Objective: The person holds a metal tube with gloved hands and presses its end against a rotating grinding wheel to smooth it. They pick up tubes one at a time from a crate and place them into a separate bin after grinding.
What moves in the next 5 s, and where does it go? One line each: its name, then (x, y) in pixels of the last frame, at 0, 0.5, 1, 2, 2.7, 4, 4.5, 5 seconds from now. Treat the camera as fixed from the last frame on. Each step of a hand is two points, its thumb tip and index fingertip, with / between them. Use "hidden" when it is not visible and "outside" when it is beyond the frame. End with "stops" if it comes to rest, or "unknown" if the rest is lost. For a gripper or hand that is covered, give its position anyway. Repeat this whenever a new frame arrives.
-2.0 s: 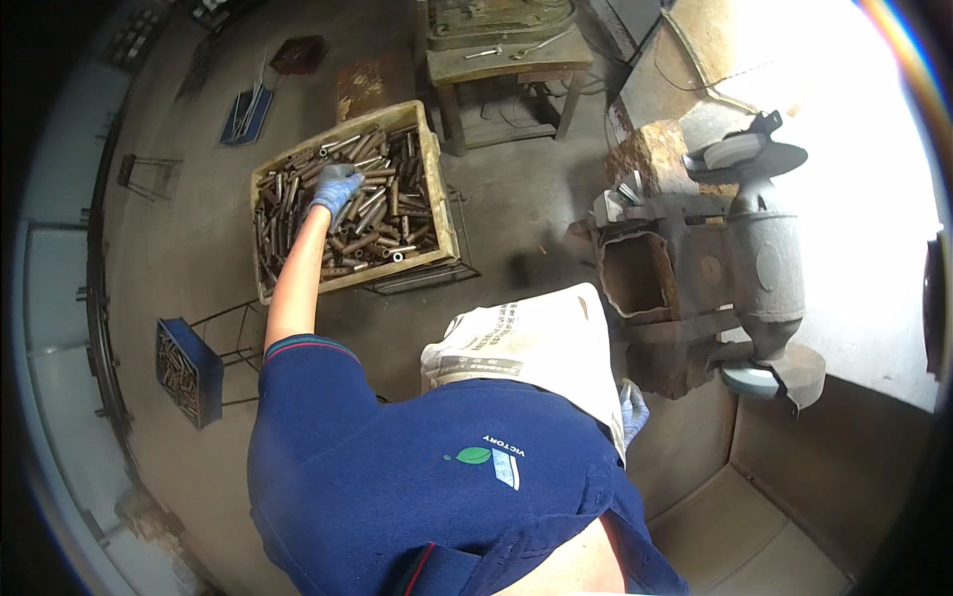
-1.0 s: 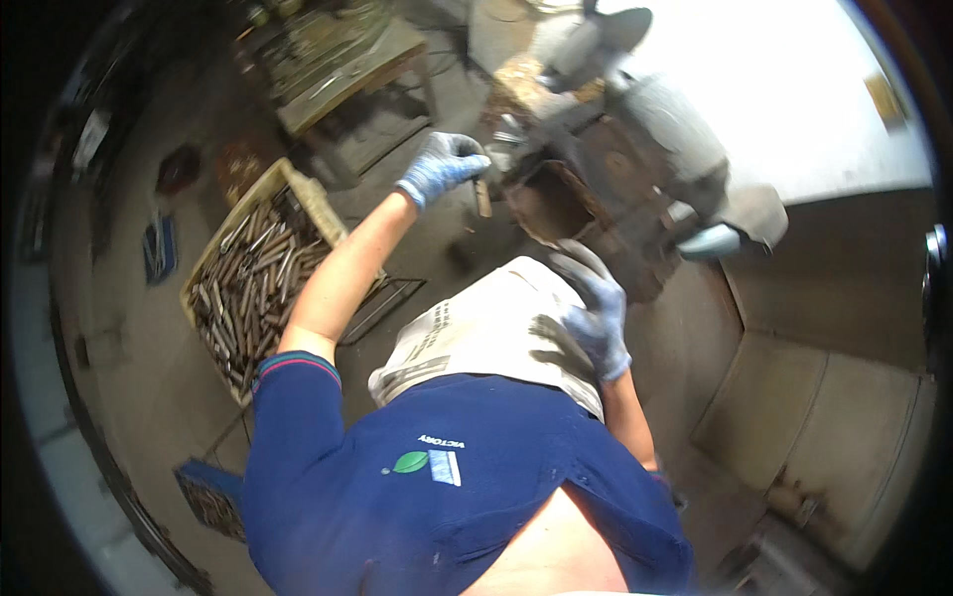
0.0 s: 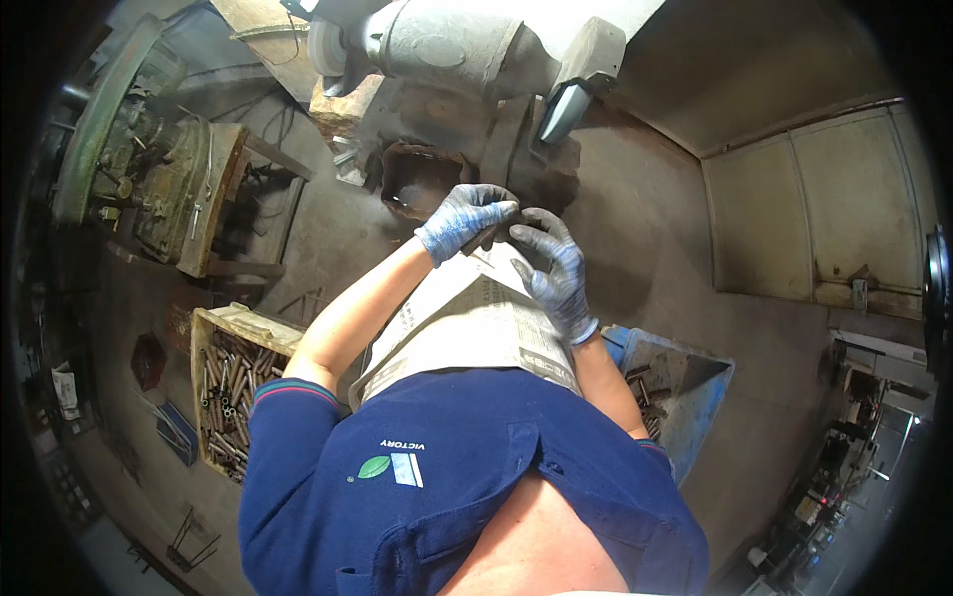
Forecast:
rusty metal tube with holes: (493, 231) (491, 246) (535, 194) (547, 160) (542, 158) (525, 166) (536, 160) (542, 164)
left hand: (513, 209)/(516, 206) (518, 211)/(518, 221) (501, 190)/(505, 183) (519, 151)/(523, 151) (521, 151)/(525, 153) (495, 152)/(498, 159) (509, 153)/(511, 150) (514, 160)/(518, 158)
right hand: (507, 265)/(512, 237) (523, 265)/(519, 249) (538, 241)/(553, 211) (552, 196)/(560, 177) (558, 185)/(561, 171) (532, 219)/(549, 185) (549, 205)/(556, 179) (559, 198)/(559, 179)

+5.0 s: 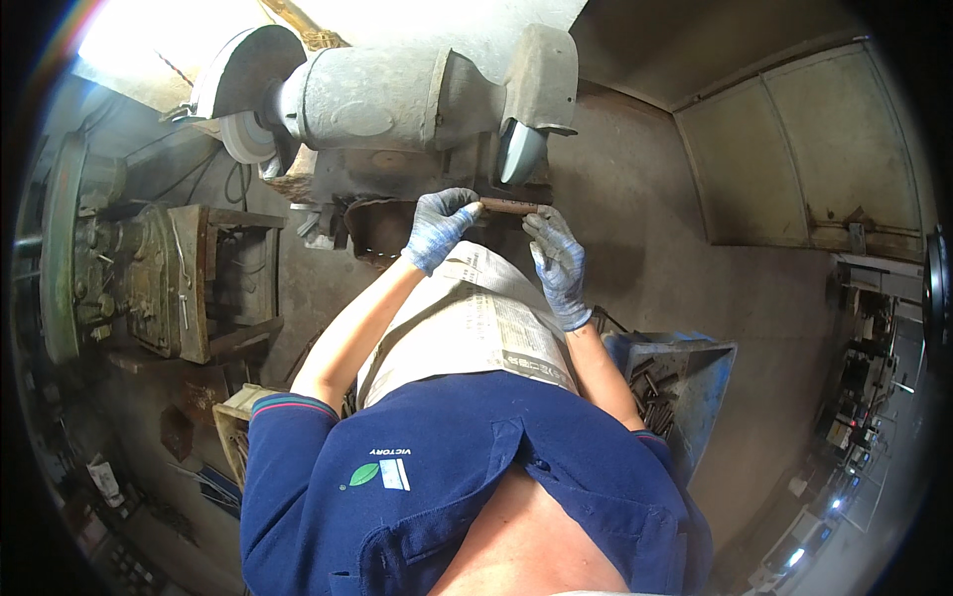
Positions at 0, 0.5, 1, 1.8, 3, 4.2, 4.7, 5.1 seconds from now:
rusty metal tube with holes: (508, 206) (516, 194) (490, 187) (477, 183) (515, 197) (513, 251) (584, 309) (654, 389)
left hand: (477, 205)/(481, 201) (494, 188)/(497, 187) (469, 184)/(473, 185) (455, 184)/(458, 182) (489, 189)/(492, 191) (477, 248)/(482, 237) (513, 279)/(519, 262) (447, 258)/(448, 251)
right hand: (532, 241)/(528, 221) (540, 219)/(539, 204) (518, 211)/(515, 201) (505, 209)/(499, 198) (537, 223)/(529, 215) (521, 311)/(537, 270) (574, 365)/(599, 336) (617, 400)/(638, 397)

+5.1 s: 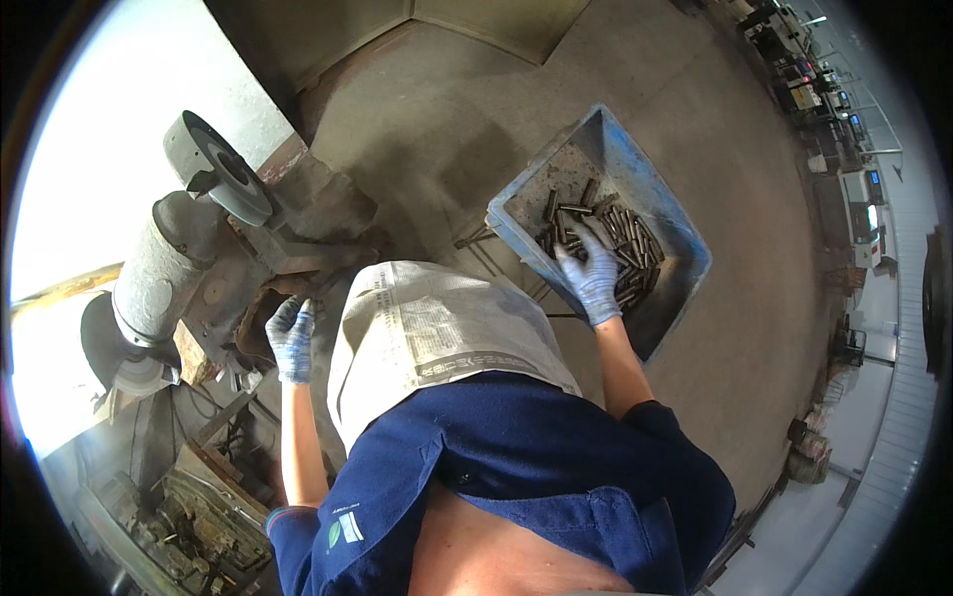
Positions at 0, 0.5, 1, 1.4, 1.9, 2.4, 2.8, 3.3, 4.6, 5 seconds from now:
rusty metal tube with holes: hidden hidden hidden hidden (376, 554) (279, 417) (285, 305) (298, 261) (275, 229) (297, 208)
left hand: (308, 302)/(307, 296) (285, 382)/(287, 377) (398, 550)/(390, 551) (389, 552)/(384, 553) (389, 552)/(388, 550) (286, 442)/(277, 431) (281, 325)/(280, 309) (283, 287)/(283, 277) (265, 244)/(267, 240) (283, 224)/(286, 220)
right hand: (554, 252)/(570, 230) (369, 288)/(354, 280) (331, 314)/(326, 312) (339, 319)/(334, 316) (360, 300)/(353, 299) (323, 387)/(288, 377) (318, 323)/(299, 294) (334, 272)/(316, 257) (303, 224)/(292, 217) (323, 204)/(316, 200)

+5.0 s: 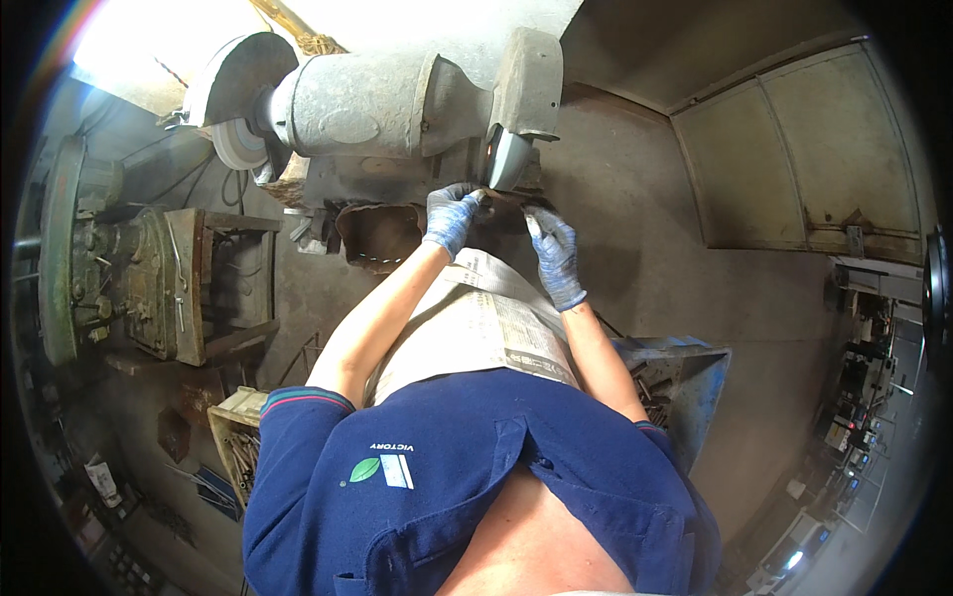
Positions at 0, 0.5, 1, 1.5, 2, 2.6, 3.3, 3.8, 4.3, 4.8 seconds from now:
rusty metal tube with holes: (506, 197) (470, 190) (469, 236) (481, 228) (501, 208) (503, 198) (509, 198) (481, 192) (481, 219) (479, 251)
left hand: (483, 192)/(488, 192) (444, 188)/(449, 187) (427, 232)/(435, 231) (450, 226)/(454, 220) (473, 207)/(475, 203) (481, 194)/(484, 192) (485, 192)/(490, 193) (459, 185)/(463, 188) (447, 221)/(450, 213) (441, 260)/(445, 243)
right hand: (527, 220)/(526, 210) (496, 221)/(492, 202) (492, 311)/(502, 254) (508, 284)/(509, 244) (523, 244)/(522, 224) (532, 222)/(527, 210) (534, 218)/(529, 212) (508, 214)/(502, 203) (501, 261)/(505, 231) (494, 331)/(511, 272)

